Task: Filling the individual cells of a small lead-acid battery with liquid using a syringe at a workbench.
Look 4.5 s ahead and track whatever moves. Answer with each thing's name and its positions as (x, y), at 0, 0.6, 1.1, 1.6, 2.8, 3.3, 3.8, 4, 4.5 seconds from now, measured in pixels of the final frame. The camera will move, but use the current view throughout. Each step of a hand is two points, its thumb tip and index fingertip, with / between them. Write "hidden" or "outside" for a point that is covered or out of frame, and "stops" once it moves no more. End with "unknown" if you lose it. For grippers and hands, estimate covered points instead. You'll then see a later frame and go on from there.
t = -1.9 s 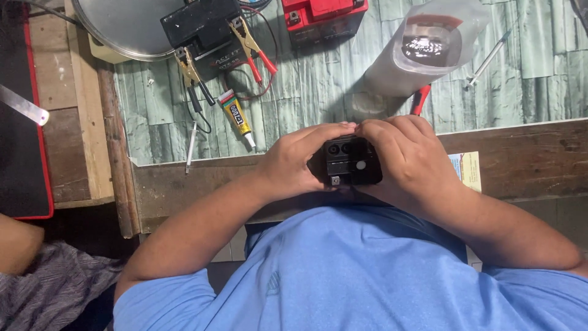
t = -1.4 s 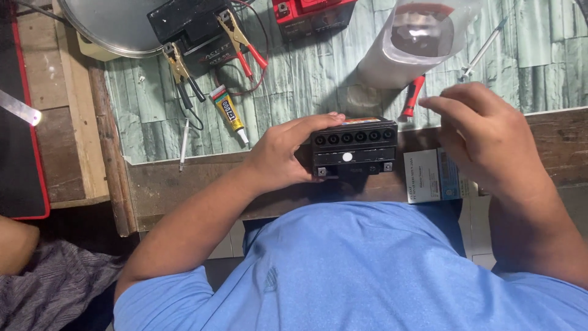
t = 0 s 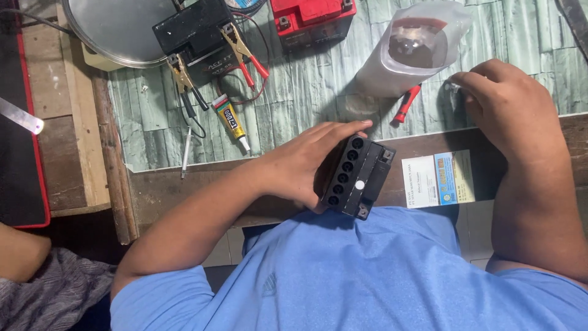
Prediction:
small black battery with six open cells: (357, 177) (351, 147) (344, 124) (340, 120) (348, 119) stops
thin clear syringe: (454, 85) (482, 81) (513, 127) (422, 112) (387, 116) (382, 121) (376, 121) (383, 124) (385, 127)
left hand: (332, 210)/(368, 123) (334, 169)/(335, 113) (345, 154)/(318, 95) (337, 150)/(316, 96) (352, 140)/(355, 91) (356, 123)/(361, 106) (376, 136)/(370, 129) (369, 132)/(367, 128) (382, 141)/(384, 129)
right hand: (475, 95)/(459, 82) (489, 88)/(478, 71) (523, 123)/(553, 105) (432, 108)/(459, 101) (408, 108)/(398, 101) (409, 117)/(392, 110) (401, 124)/(381, 118) (400, 123)/(381, 114) (411, 124)/(387, 121)

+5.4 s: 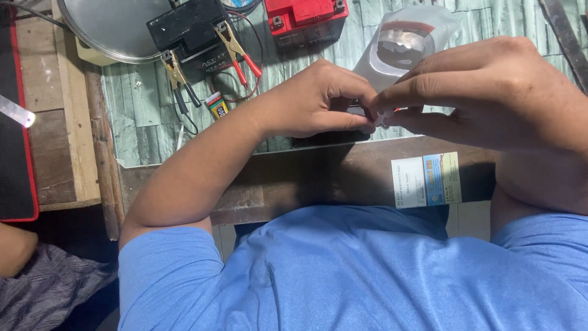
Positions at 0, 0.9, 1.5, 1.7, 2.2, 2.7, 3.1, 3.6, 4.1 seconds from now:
thin clear syringe: (380, 120) (383, 116) (383, 115) (383, 115) (383, 116) (382, 116) (383, 108) (389, 105) outside
left hand: (371, 125)/(381, 120) (374, 125)/(378, 120) (373, 126)/(379, 119) (372, 127)/(380, 119) (373, 125)/(379, 118) (369, 124)/(377, 119) (372, 127)/(377, 121) (373, 116)/(380, 99) (373, 88)/(364, 82)
right hand: (392, 119)/(380, 109) (402, 116)/(418, 57) (395, 98)/(443, 52) (399, 104)/(422, 65) (402, 115)/(430, 74) (400, 106)/(411, 73) (393, 136)/(383, 64) (391, 123)/(426, 29) outside

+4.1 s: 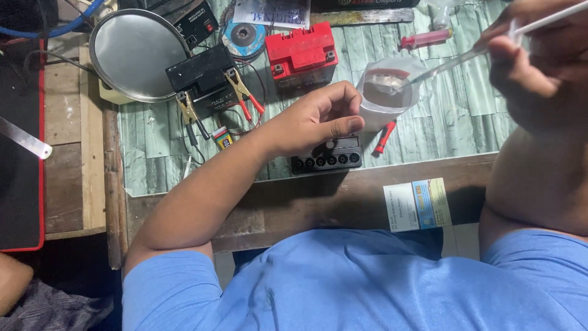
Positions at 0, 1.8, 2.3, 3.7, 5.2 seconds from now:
thin clear syringe: (470, 55) (447, 44) (460, 77) (366, 144) (364, 157)
left hand: (361, 123)/(354, 118) (357, 114)/(349, 123) (356, 108)/(342, 127) (351, 108)/(345, 124) (351, 140)/(355, 141)
right hand: (491, 38)/(491, 36) (487, 25)/(490, 30) (478, 70)/(513, 35) (371, 153)/(368, 134) (374, 162)/(374, 155)

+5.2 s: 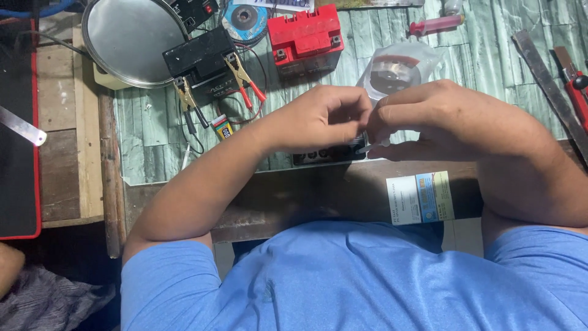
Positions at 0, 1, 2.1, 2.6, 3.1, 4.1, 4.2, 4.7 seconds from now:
left hand: (356, 129)/(360, 130) (367, 154)/(366, 150) (363, 148)/(374, 145) (367, 148)/(373, 143) (369, 147)/(373, 143) (366, 148)/(372, 144) (366, 149)/(373, 144) (366, 153)/(370, 148)
right hand: (379, 153)/(380, 145) (381, 163)/(377, 145) (388, 147)/(382, 146) (382, 150)/(372, 146) (383, 146)/(387, 127) (404, 145)/(421, 122) stops

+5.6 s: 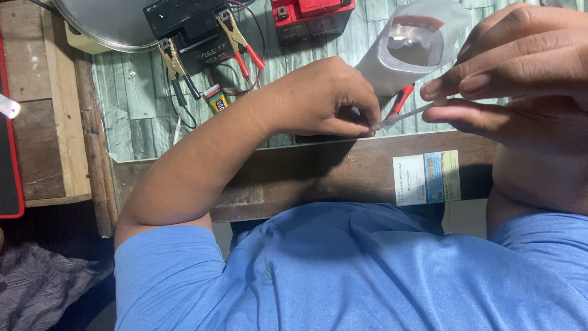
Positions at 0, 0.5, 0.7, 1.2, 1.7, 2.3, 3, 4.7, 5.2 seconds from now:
thin clear syringe: (385, 123) (385, 123) (385, 122) (386, 122) (391, 117) (393, 106) (414, 95) hidden (449, 7)
left hand: (371, 132)/(372, 130) (366, 131)/(371, 129) (366, 130)/(371, 128) (365, 130)/(370, 128) (370, 133)/(376, 125) (373, 124)/(377, 113) (381, 113)/(392, 106) (372, 58)/(384, 20) (374, 59)/(385, 22)
right hand: (424, 128)/(451, 91) (424, 128)/(445, 97) (422, 124)/(453, 99) (422, 124)/(443, 97) (404, 122)/(412, 69) (399, 131)/(436, 31) (403, 112)/(555, 25) unknown

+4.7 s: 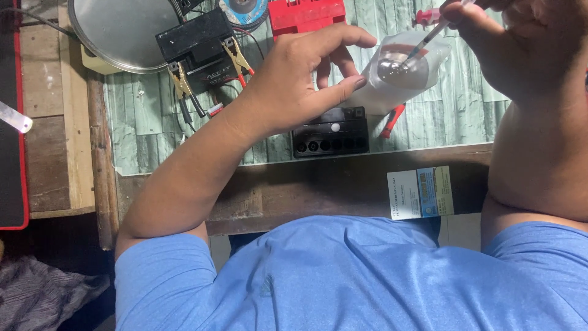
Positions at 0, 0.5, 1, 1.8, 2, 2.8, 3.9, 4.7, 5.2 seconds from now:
thin clear syringe: hidden (430, 37) (434, 25) (383, 125) (375, 126) (374, 136) (365, 136) stops
left hand: (360, 81)/(369, 49) (362, 82)/(370, 50) (360, 78)/(354, 79) (360, 80)/(354, 83) (362, 80)/(354, 83) (361, 107)/(362, 103) (350, 124)/(360, 117) (351, 140)/(365, 128) (363, 150)/(363, 139)

